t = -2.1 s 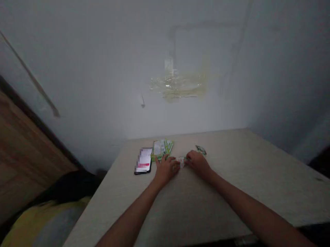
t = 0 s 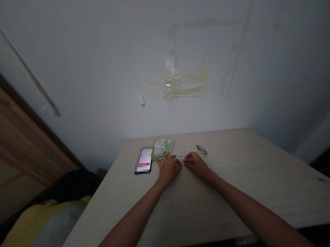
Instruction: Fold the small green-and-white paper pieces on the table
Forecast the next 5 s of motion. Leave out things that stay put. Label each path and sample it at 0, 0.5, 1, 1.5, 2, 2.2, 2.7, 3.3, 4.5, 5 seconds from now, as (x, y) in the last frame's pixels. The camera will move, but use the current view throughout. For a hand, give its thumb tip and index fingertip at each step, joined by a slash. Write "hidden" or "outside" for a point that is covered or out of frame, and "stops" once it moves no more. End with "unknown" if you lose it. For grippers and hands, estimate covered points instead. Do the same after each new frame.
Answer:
left hand: (182, 165)/(180, 164) (182, 165)/(182, 163) (183, 165)/(182, 163) (183, 165)/(182, 163) (183, 165)/(182, 162) (183, 165)/(182, 162) (183, 166)/(183, 163) (183, 165)/(183, 163) (182, 167)/(183, 165) (184, 170)/(186, 168)

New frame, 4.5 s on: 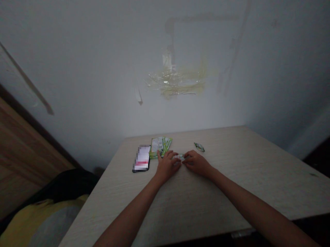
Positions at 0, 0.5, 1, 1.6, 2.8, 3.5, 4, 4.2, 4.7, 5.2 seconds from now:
right hand: (186, 164)/(183, 164) (186, 164)/(183, 163) (187, 163)/(183, 162) (186, 164)/(183, 165) (189, 158)/(186, 157) (188, 159)/(185, 159) (186, 161)/(184, 163) (186, 163)/(183, 165) (185, 166)/(182, 167) (185, 164)/(184, 165)

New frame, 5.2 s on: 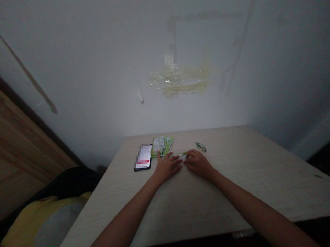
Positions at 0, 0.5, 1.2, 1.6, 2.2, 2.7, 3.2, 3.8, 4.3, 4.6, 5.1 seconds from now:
right hand: (187, 163)/(185, 164) (189, 160)/(188, 159) (190, 155)/(189, 155) (190, 157)/(189, 158) (187, 161)/(187, 164) (186, 165)/(185, 168) (187, 162)/(186, 164) (190, 155)/(190, 157) (189, 158)/(185, 158) (187, 162)/(183, 161) (187, 163)/(182, 162)

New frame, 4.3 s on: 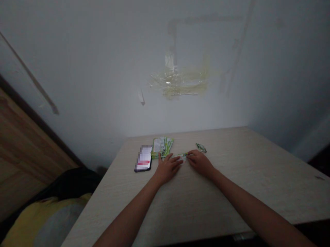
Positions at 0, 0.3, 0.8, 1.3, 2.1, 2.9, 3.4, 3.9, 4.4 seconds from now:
left hand: (180, 167)/(184, 162) (179, 166)/(183, 160) (179, 166)/(180, 162) (179, 164)/(179, 164) (179, 161)/(180, 157) (180, 167)/(185, 159) stops
right hand: (189, 159)/(186, 159) (188, 163)/(183, 162) (187, 164)/(182, 163) (187, 165)/(182, 164) (185, 163)/(184, 162) (186, 160)/(186, 160) (187, 161)/(187, 160) stops

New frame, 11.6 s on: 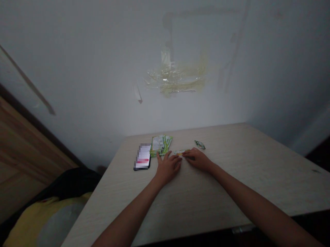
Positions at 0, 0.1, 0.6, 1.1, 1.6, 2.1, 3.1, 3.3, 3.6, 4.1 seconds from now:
left hand: (180, 163)/(183, 159) (181, 164)/(183, 159) (182, 166)/(185, 161) (180, 163)/(183, 159) (180, 164)/(183, 159) (179, 163)/(182, 158) (176, 161)/(178, 156) stops

